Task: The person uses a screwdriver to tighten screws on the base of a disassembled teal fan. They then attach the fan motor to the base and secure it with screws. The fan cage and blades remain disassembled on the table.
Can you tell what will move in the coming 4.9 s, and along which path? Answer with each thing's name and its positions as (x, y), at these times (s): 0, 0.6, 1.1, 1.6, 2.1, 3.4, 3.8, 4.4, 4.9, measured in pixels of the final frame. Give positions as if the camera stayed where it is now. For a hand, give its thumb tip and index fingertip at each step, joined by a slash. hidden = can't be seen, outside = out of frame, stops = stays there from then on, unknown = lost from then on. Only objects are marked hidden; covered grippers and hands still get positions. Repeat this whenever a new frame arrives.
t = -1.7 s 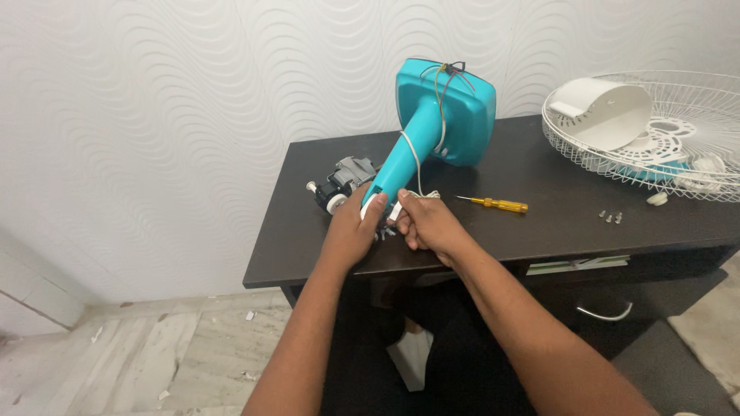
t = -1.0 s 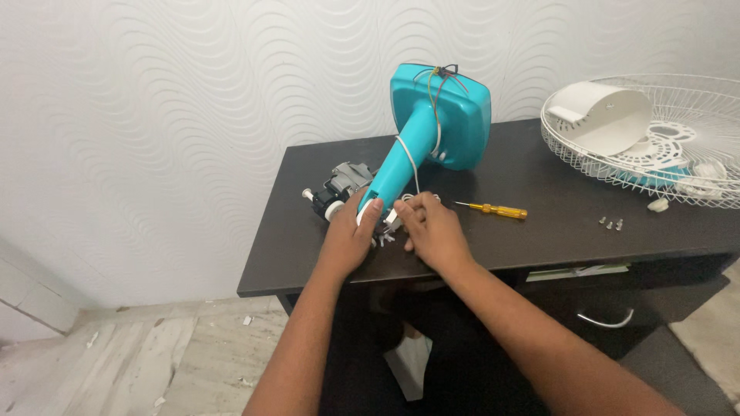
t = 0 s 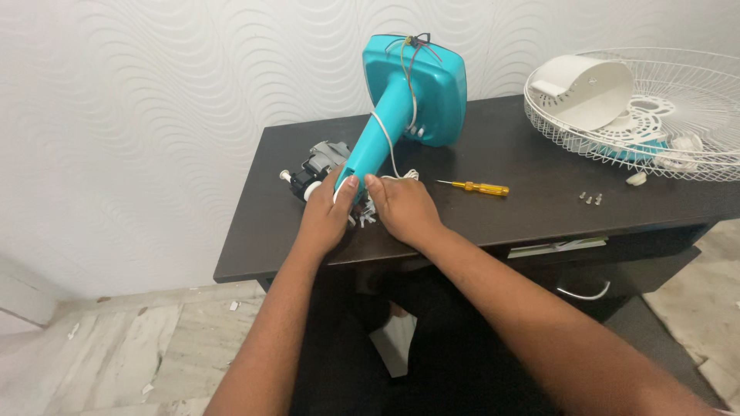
teal fan base with stand: (398, 102) (396, 101) (400, 103) (392, 98) (380, 104) (377, 132) (382, 110) (364, 83) (371, 87)
white power cord with plug: (407, 176) (407, 176) (407, 176) (407, 176) (407, 176) (370, 98) (309, 138) (306, 151) (433, 188)
left hand: (352, 178)/(354, 166) (353, 179)/(353, 167) (359, 184)/(357, 162) (355, 180)/(355, 163) (349, 184)/(349, 170) (344, 191)/(340, 169) (332, 182)/(335, 164) (314, 182)/(318, 159) (326, 184)/(322, 161)
right hand: (367, 178)/(381, 201) (381, 171)/(375, 208) (383, 171)/(378, 208) (386, 173)/(375, 209) (380, 181)/(371, 212) (374, 93)/(377, 84) (398, 156)/(403, 148) (366, 151)/(359, 156) outside/(399, 1)

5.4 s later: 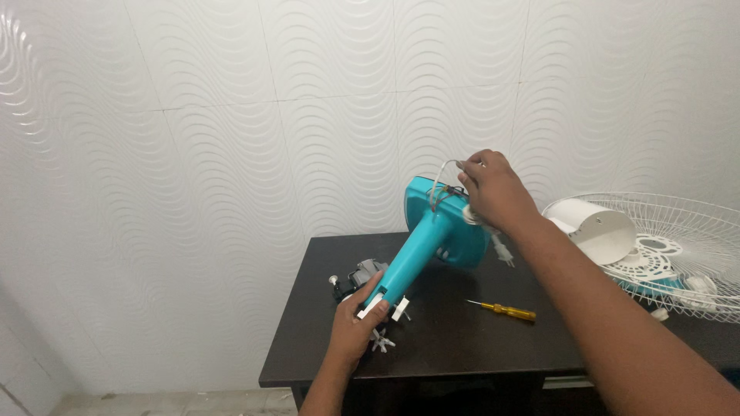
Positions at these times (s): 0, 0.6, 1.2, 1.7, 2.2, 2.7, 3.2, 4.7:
teal fan base with stand: (431, 231) (439, 234) (460, 243) (458, 250) (457, 250) (450, 248) (458, 253) (456, 243)
grey fan motor: (358, 281) (358, 281) (358, 281) (362, 278) (367, 274) (337, 278) (327, 279) (330, 277)
white power cord with plug: (476, 220) (462, 201) (531, 274) stops
left hand: (387, 301)/(382, 278) (391, 303)/(385, 275) (410, 333)/(380, 275) (369, 290)/(347, 270) (384, 294)/(360, 252) (357, 278)/(316, 268) (349, 278)/(306, 272) (342, 278)/(310, 270)
right hand: (461, 177)/(458, 168) (480, 190)/(473, 198) (467, 247)/(527, 233) (483, 251)/(526, 252) (470, 251)/(520, 255) (470, 256)/(508, 259) (463, 263)/(535, 256) (405, 323)/(414, 273)

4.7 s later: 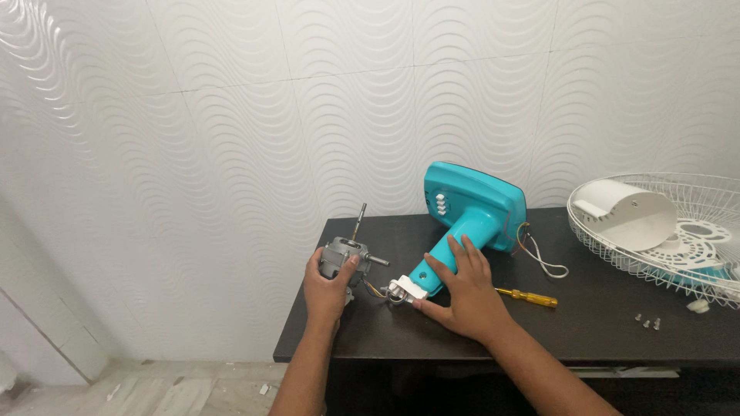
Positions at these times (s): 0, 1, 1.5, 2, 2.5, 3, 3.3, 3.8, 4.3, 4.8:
grey fan motor: (345, 259) (376, 269) (365, 269) (367, 269) (365, 280) (365, 280) (365, 280) (365, 280) (369, 281) (375, 283)
left hand: (355, 260)/(325, 251) (371, 260)/(342, 252) (341, 259)/(320, 261) (327, 256)/(323, 271) (307, 260)/(317, 276) (318, 256)/(327, 272) (316, 262)/(325, 273) (319, 256)/(334, 272) (347, 264)/(349, 262) (360, 264)/(364, 260)
right hand: (418, 306)/(428, 256) (466, 267)/(471, 257) (476, 258)/(481, 253) (478, 257)/(481, 255) (478, 255)/(482, 254) (474, 256)/(478, 255) (474, 256)/(477, 255) (471, 256)/(474, 257) (438, 279)/(461, 249) (448, 272)/(458, 251)

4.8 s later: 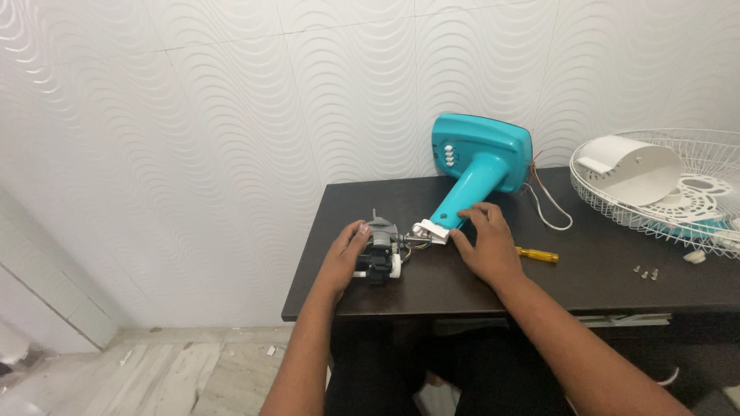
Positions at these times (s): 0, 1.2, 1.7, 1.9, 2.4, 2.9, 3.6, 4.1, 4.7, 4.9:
left hand: (364, 228)/(367, 225) (373, 238)/(365, 219) (366, 229)/(360, 222) (364, 228)/(355, 222) (364, 227)/(353, 223) (365, 229)/(360, 224) (371, 230)/(364, 224) (382, 231)/(369, 222) stops
right hand: (452, 234)/(462, 213) (463, 228)/(469, 217) (463, 227)/(467, 218) (463, 226)/(467, 219) (462, 227)/(465, 227) (468, 229)/(472, 227) (464, 229)/(464, 233) (464, 231)/(468, 237) (460, 234)/(463, 238) (458, 235)/(462, 238)

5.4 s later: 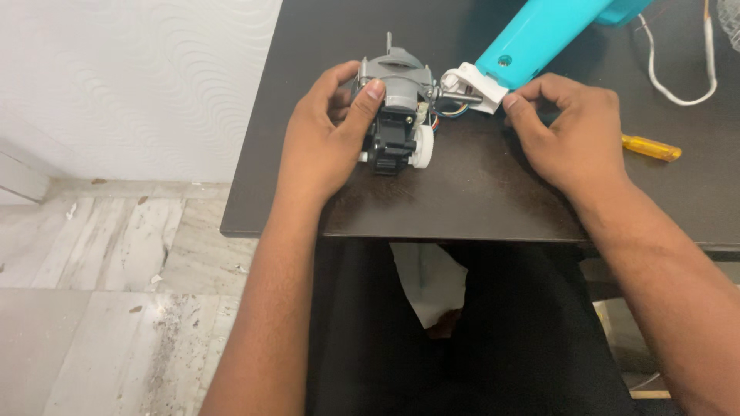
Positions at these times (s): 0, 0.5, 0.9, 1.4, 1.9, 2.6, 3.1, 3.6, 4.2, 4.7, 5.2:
grey fan motor: (395, 105) (396, 106) (397, 106) (396, 105) (395, 108) (393, 104) (377, 110) stops
left hand: (379, 85)/(358, 66) (382, 91)/(359, 67) (382, 93)/(357, 70) (381, 88)/(355, 67) (381, 93)/(357, 70) (376, 89)/(357, 67) (381, 270)/(385, 283) (437, 234)/(434, 232) (463, 217)/(458, 215) (471, 228)/(465, 227) (455, 289)/(454, 291)
right hand: (512, 100)/(515, 104) (509, 104)/(509, 113) (510, 102)/(514, 111) (511, 100)/(514, 110) (506, 105)/(509, 117) (504, 109)/(507, 116) (499, 108)/(502, 113) (534, 91)/(539, 96) (526, 93)/(531, 101) (527, 84)/(530, 92) (466, 116)/(467, 106)

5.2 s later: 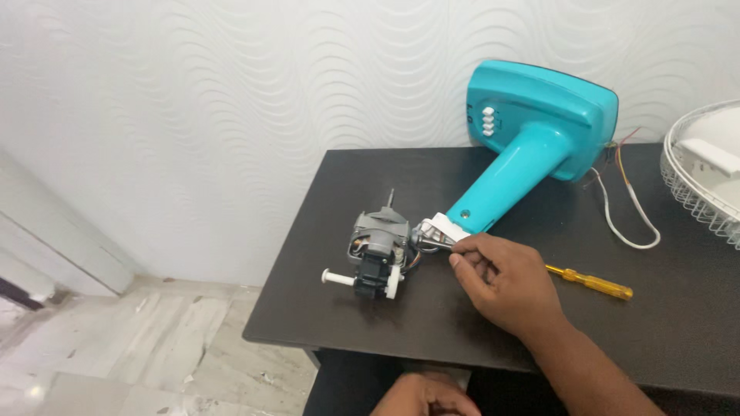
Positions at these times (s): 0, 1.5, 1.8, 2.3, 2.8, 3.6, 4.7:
grey fan motor: (379, 246) (379, 246) (375, 243) (413, 249) (424, 248) stops
small metal screw: hidden (406, 284) (412, 275) (414, 274) (421, 279) (427, 288) hidden
left hand: (464, 415)/(464, 415) (395, 290)/(398, 275) (338, 242)/(331, 228) (385, 233)/(382, 221) (400, 238)/(403, 224) (406, 247)/(396, 232) (402, 250)/(393, 236)
right hand: (458, 261)/(459, 252) (418, 292)/(414, 283) (422, 285)/(419, 279) (423, 282)/(422, 275) (425, 286)/(433, 283) (432, 295)/(441, 292) (423, 290)/(442, 295)

